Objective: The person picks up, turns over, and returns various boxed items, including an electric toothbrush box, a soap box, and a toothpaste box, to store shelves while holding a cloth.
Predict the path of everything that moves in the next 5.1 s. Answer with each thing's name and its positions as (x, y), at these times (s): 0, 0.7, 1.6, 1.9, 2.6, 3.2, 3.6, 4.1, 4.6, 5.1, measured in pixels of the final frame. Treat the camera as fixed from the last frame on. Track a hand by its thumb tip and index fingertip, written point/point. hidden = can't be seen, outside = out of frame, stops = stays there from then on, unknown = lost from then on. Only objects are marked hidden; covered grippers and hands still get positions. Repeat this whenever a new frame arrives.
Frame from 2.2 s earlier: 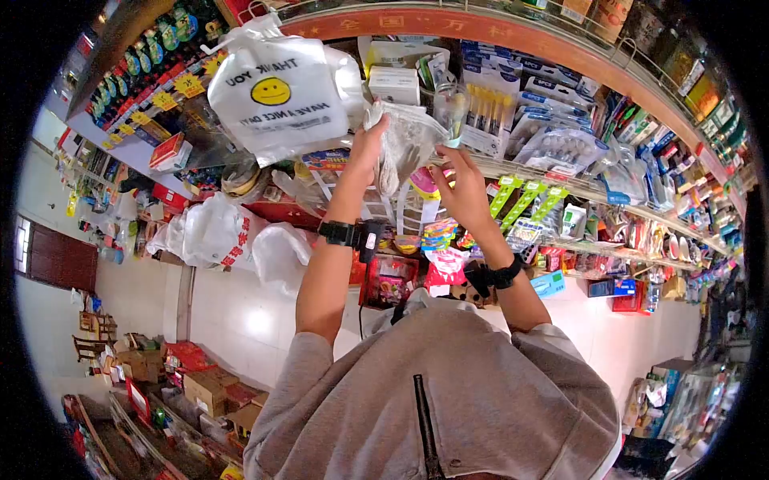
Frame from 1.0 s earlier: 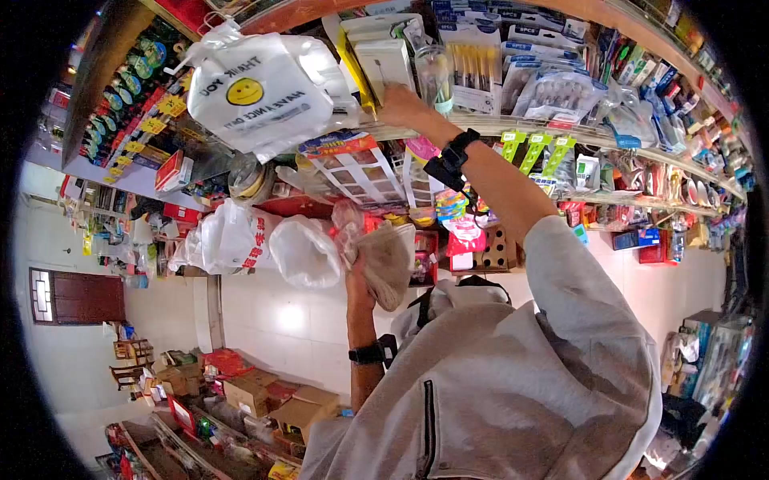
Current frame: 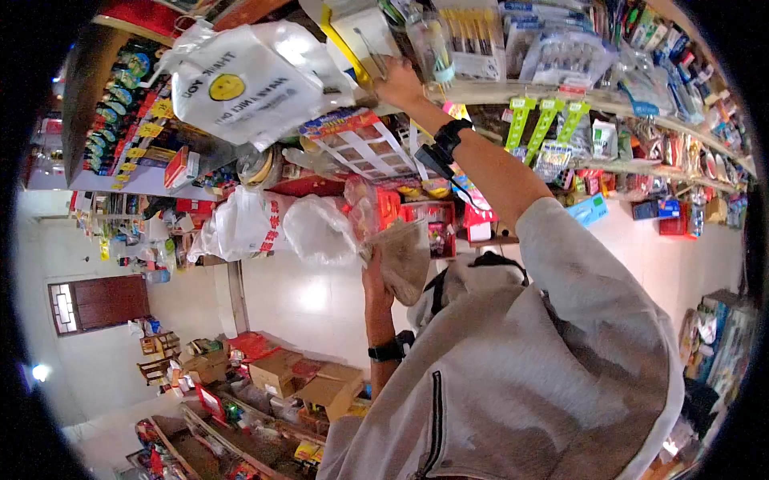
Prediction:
folded grey cloth: (402, 258) (425, 286) (460, 326) (456, 364) (465, 430) (381, 452) (368, 445) (420, 421) (512, 398) (593, 367)
left hand: (376, 247)/(381, 239) (418, 289)/(407, 268) (438, 307)/(444, 301) (432, 365)/(435, 353) (441, 446)/(442, 432) (356, 468)/(364, 452) (337, 456)/(345, 435) (371, 438)/(384, 414) (471, 415)/(479, 392) unknown
right hand: (370, 80)/(384, 56) (404, 242)/(401, 238) (447, 277)/(444, 275) (458, 318)/(455, 316) (450, 417)/(440, 405) (368, 446)/(372, 437) (355, 437)/(349, 417) (435, 397)/(429, 391) (535, 384)/(523, 370) (610, 348)/(601, 333)

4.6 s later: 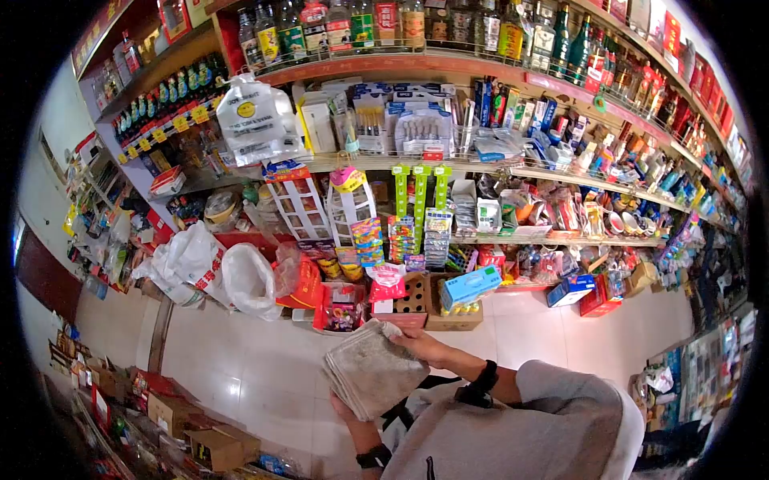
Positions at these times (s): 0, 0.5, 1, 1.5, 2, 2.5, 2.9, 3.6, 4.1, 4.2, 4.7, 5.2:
folded grey cloth: (374, 368) (448, 316) (514, 256) hidden hidden hidden hidden hidden (469, 244) (468, 246) (471, 254) (468, 254)
gold and white toothpaste box: hidden hidden hidden hidden hidden hidden hidden hidden hidden hidden (460, 102) (478, 101)
right hand: (389, 337)/(380, 332) (459, 293)/(451, 288) (531, 240)/(522, 245) (554, 218)/(548, 221) (530, 143)/(525, 143) (468, 111)/(464, 106) (464, 113)/(461, 110) (471, 104)/(467, 103) (464, 109)/(461, 102) (463, 114)/(459, 106) (464, 114)/(461, 102) (478, 109)/(482, 92)

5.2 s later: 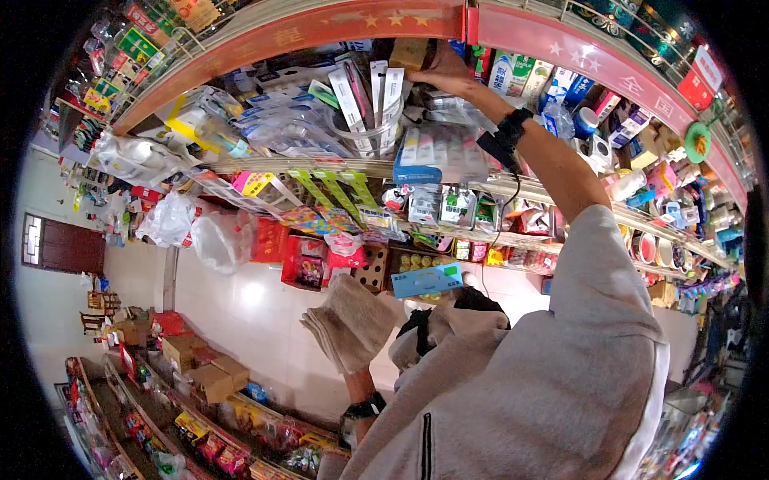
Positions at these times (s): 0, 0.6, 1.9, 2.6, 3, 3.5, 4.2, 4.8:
folded grey cloth: (350, 324) (353, 318) (375, 300) (407, 268) (408, 300) (373, 305) (340, 272) (331, 280)
gold and white toothpaste box: (408, 58) (460, 94) (544, 132) (465, 248) (430, 255) (390, 279) (356, 297) (342, 312)
gold and white toothpaste box: hidden (467, 72) (536, 133) stops
gold and white toothpaste box: hidden (472, 51) (527, 97) stops
left hand: (351, 322)/(316, 313) (360, 313)/(322, 301) (378, 299)/(347, 280) (398, 259)/(412, 243) (393, 271)/(416, 263) (359, 286)/(381, 269) (310, 271)/(344, 258) (301, 286)/(338, 268)
right hand: (403, 77)/(426, 34) (461, 102)/(480, 50) (572, 138)/(571, 135) (473, 228)/(479, 220) (432, 263)/(442, 251) (387, 294)/(404, 278) (375, 323)/(370, 295) (357, 340)/(350, 312)

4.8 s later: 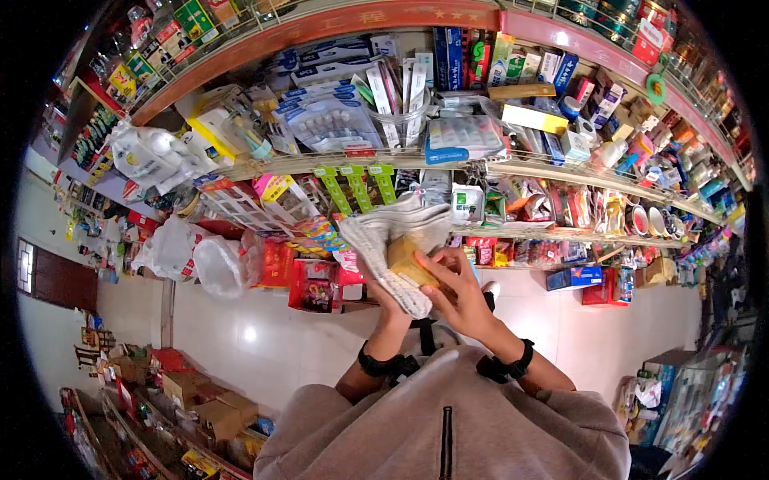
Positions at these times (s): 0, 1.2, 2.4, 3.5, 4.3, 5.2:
folded grey cloth: (387, 244) (409, 286) (397, 250) (412, 263) (383, 272) (413, 304)
gold and white toothpaste box: (411, 260) (434, 272) (430, 267) (436, 295) (430, 268) (457, 266)
left hand: (356, 252)/(392, 233) (394, 265)/(427, 254) (362, 244)/(387, 226) (405, 240)/(418, 232) (362, 265)/(382, 245) (402, 286)/(429, 273)
right hand: (428, 290)/(421, 258) (430, 294)/(448, 256) (443, 278)/(454, 261) (449, 294)/(442, 274) (437, 254)/(444, 243) (479, 243)/(463, 238)

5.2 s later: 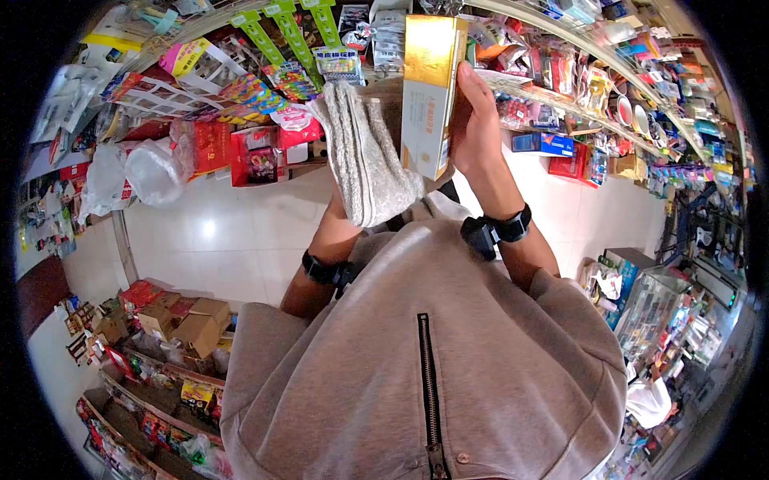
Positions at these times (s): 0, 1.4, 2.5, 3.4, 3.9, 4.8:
folded grey cloth: (367, 154) hidden hidden hidden (452, 41) (455, 42)
gold and white toothpaste box: (430, 96) (472, 107) outside outside stops
gold and white toothpaste box: outside outside outside outside outside (495, 5)
right hand: (465, 66)/(438, 60) (525, 83)/(521, 68) outside outside (520, 21)/outside outside

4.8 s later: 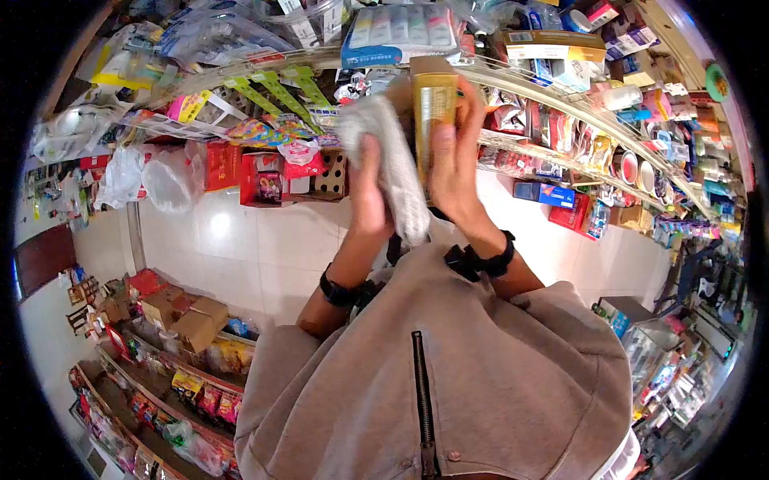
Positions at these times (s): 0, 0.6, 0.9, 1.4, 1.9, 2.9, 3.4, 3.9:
folded grey cloth: (387, 162) (381, 166) (367, 154) (354, 142) (388, 165) (381, 149) (396, 190) (372, 160)
gold and white toothpaste box: (434, 114) (417, 106) (397, 128) (409, 148) (425, 130) (421, 150) (450, 135) (425, 161)
left hand: (361, 139)/(383, 120) (345, 146)/(374, 125) (330, 139)/(376, 118) (311, 135)/(351, 111) (372, 139)/(384, 130) (342, 127)/(384, 118) (380, 156)/(403, 158) (334, 136)/(371, 132)
right hand: (439, 119)/(462, 79) (409, 140)/(434, 89) (398, 164)/(411, 113) (426, 155)/(417, 140) (452, 108)/(437, 97) (417, 179)/(439, 128) (482, 99)/(463, 87) (414, 178)/(439, 144)

